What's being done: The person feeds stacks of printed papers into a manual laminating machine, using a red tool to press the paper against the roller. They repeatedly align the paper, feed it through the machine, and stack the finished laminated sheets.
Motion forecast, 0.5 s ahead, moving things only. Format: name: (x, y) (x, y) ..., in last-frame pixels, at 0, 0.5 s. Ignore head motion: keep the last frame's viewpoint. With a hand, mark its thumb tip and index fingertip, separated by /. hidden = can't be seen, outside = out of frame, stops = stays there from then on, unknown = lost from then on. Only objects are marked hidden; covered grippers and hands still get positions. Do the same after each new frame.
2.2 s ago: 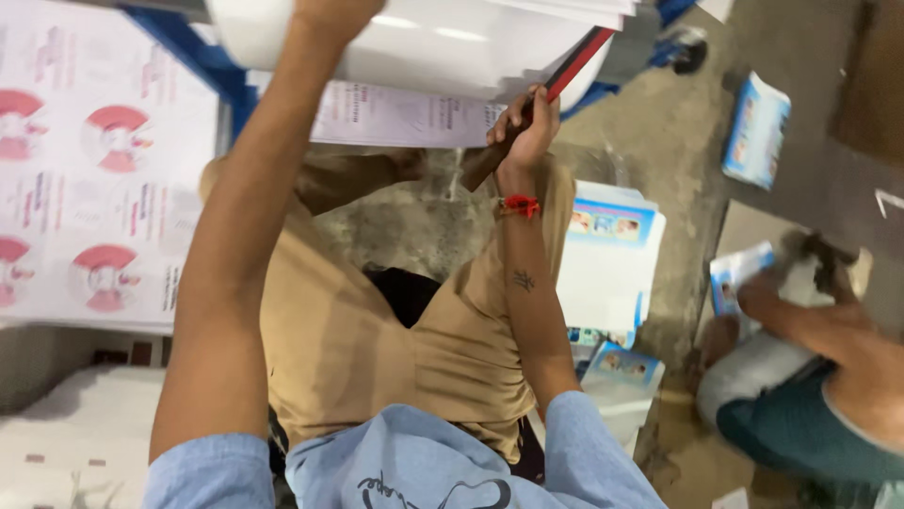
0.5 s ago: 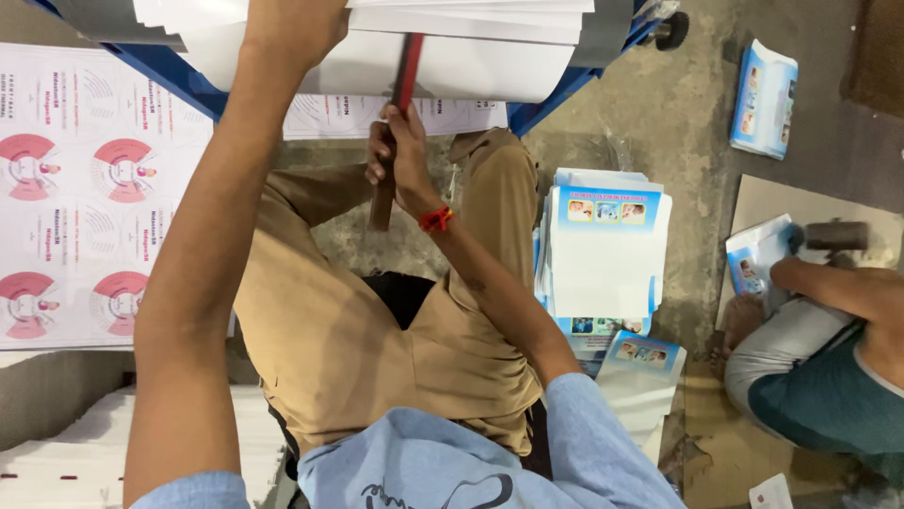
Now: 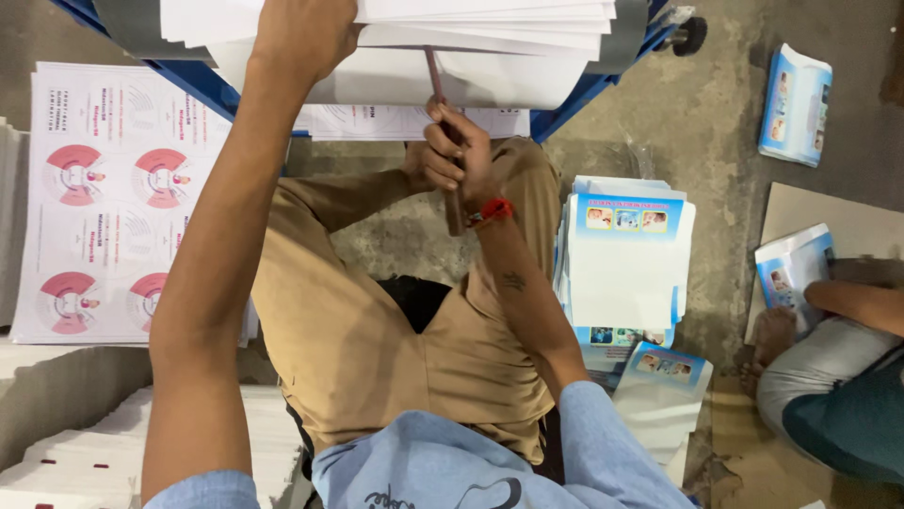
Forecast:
red knife with wooden handle: (445, 141) (343, 154)
right hand: (448, 103)/(439, 116) (324, 117)/(313, 108)

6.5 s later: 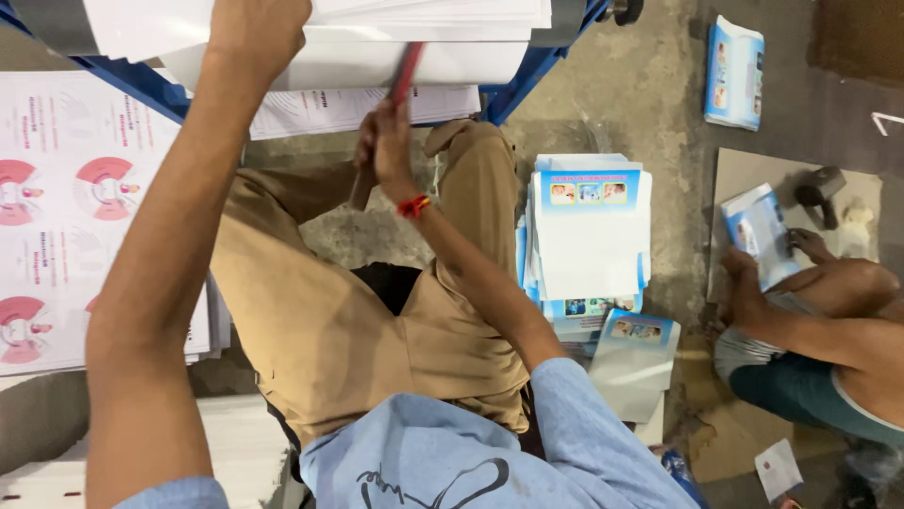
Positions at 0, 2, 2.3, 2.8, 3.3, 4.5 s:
red knife with wooden handle: (386, 124) (363, 133) (315, 163) (445, 102) (499, 97) (382, 148)
right hand: (377, 107)/(370, 119) (356, 108)/(351, 117) (307, 122)/(297, 137) (452, 76)/(438, 89) (510, 66)/(497, 80) (384, 100)/(374, 115)

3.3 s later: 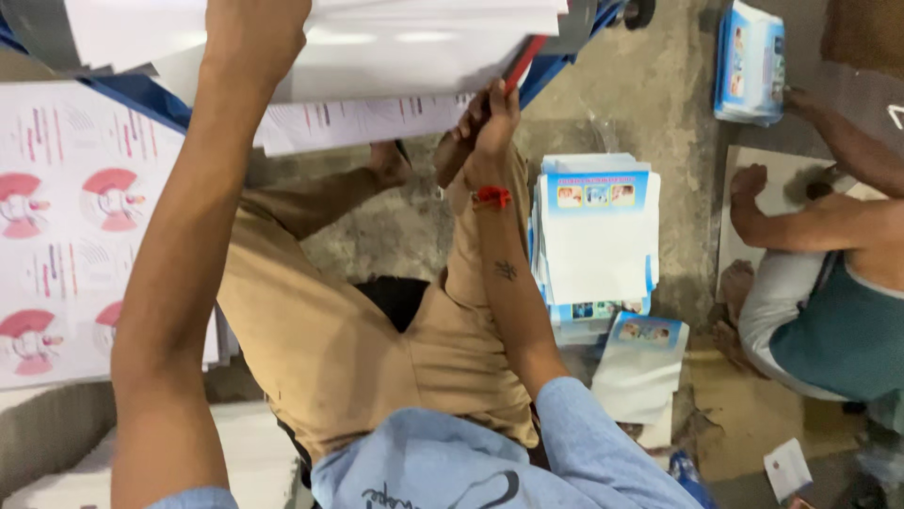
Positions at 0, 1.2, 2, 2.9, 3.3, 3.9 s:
red knife with wooden handle: (490, 110) (369, 172) (397, 169) (364, 363) (416, 389) (416, 389)
stack of laminated sheets with pink prints and white backs: hidden (332, 32) (365, 8) (345, 37) (337, 50) (330, 81)
roll of glossy white laminated sheets on grey roller: hidden (332, 90) (346, 76) (338, 101) hidden hidden
right hand: (500, 79)/(487, 94) (373, 121)/(364, 138) (403, 172)/(398, 182) (384, 366)/(386, 367) (512, 161)/(489, 152) (527, 55)/(508, 58)

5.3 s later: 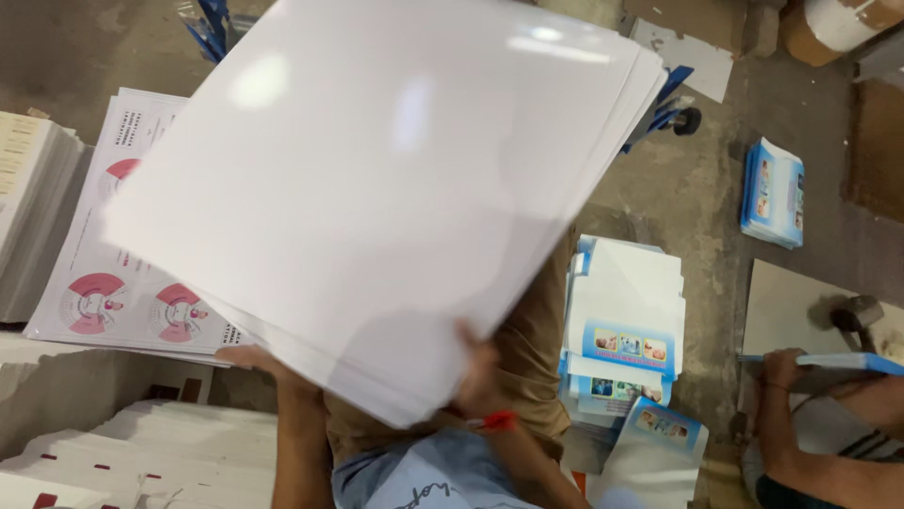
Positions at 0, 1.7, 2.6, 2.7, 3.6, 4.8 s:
stack of laminated sheets with pink prints and white backs: (381, 198) (370, 119) (452, 156) (451, 148) (534, 176) (467, 160)
left hand: (242, 315)/(268, 277) (312, 254)/(314, 231) (453, 262)/(449, 255) (449, 254)/(444, 247) (421, 28)/outside (187, 174)/(179, 168)

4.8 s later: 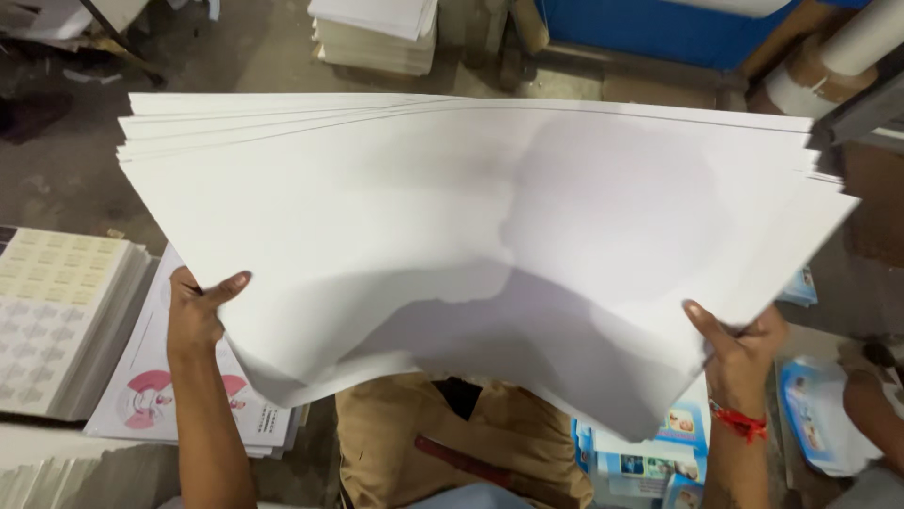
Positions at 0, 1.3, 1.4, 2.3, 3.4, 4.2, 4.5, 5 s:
stack of laminated sheets with pink prints and white backs: (480, 247) (477, 274) (479, 267) (494, 204) (505, 243) (481, 240) (501, 243) (336, 234)
left hand: (244, 277)/(238, 273) (41, 198)/(103, 185) (49, 224)/(140, 197) (215, 210)/(197, 174) (339, 275)/(314, 261) (341, 273)/(337, 275) (348, 280)/(340, 274) (277, 347)/(264, 338)
right hand: (697, 306)/(712, 306) outside/(824, 188) (865, 210)/(772, 190) (821, 233)/(836, 223) (643, 327)/(652, 311) (621, 296)/(618, 290) (643, 331)/(644, 320) (559, 287)/(569, 260)

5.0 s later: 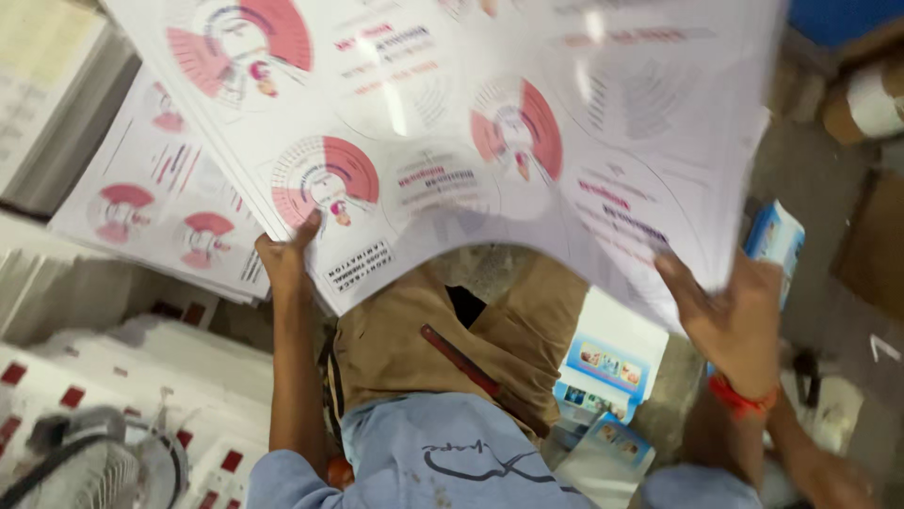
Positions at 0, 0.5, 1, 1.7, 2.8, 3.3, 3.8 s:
red knife with wooden handle: (480, 378) (480, 378) (480, 378) (484, 398) (537, 301) (586, 183) (537, 157)
stack of laminated sheets with pink prints and white backs: (459, 120) (113, 152) (199, 148) (230, 149) (272, 92) (272, 92) hidden
roll of glossy white laminated sheets on grey roller: (557, 102) (557, 102) (557, 102) (557, 102) (522, 111) (474, 90) (467, 75)
left hand: (320, 216)/(306, 202) (207, 233)/(198, 238) (207, 228)/(198, 249) (234, 246)/(222, 262) (460, 35)/(459, 26) (516, 58)/(512, 26) (464, 62)/(445, 55)
right hand: (657, 256)/(677, 233) (239, 122)/(230, 89) (473, 220)/(477, 219) (450, 344)/(462, 338) (534, 263)/(524, 269) (609, 155)/(597, 157) (574, 156)/(563, 159)

